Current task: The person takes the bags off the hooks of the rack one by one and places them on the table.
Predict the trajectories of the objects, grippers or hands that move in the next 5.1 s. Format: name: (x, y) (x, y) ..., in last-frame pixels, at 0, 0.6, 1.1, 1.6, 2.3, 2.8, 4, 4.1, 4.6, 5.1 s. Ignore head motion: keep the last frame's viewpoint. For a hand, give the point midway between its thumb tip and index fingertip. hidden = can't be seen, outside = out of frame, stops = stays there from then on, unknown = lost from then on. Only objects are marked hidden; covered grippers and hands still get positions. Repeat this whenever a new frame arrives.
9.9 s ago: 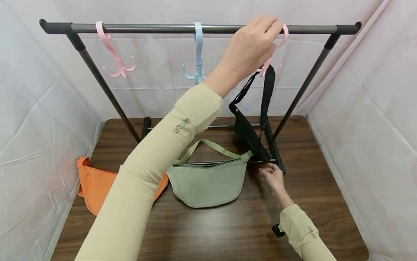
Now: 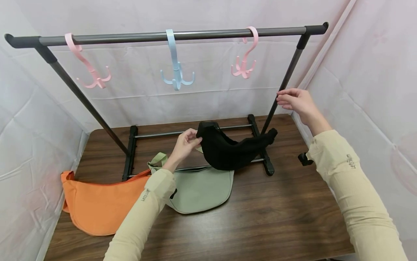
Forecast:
black crescent shoulder bag: (233, 153) (231, 157) (231, 155) (231, 156) (230, 160) (236, 166) (258, 174) (260, 175) (269, 177) (271, 179)
left hand: (198, 138) (195, 136) (195, 137) (194, 138) (193, 141) (200, 145) (219, 155) (222, 156) (232, 160) (234, 163)
right hand: (271, 97) (275, 134) (268, 152) (254, 150) (255, 148) (260, 150) (282, 156) (284, 156) (293, 158) (294, 159)

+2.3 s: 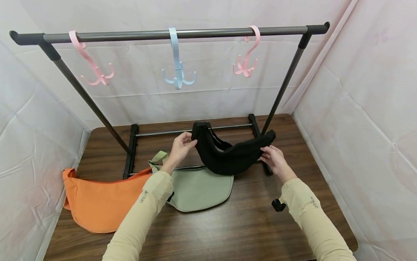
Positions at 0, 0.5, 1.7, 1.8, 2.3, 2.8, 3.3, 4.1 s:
black crescent shoulder bag: (231, 159) (237, 164) (258, 173) (260, 174) (269, 176) (272, 178) stops
left hand: (194, 139) (201, 144) (220, 154) (223, 155) (233, 159) stops
right hand: (255, 147) (261, 149) (282, 156) (285, 156) (293, 157) (294, 158) (293, 161) (288, 163)

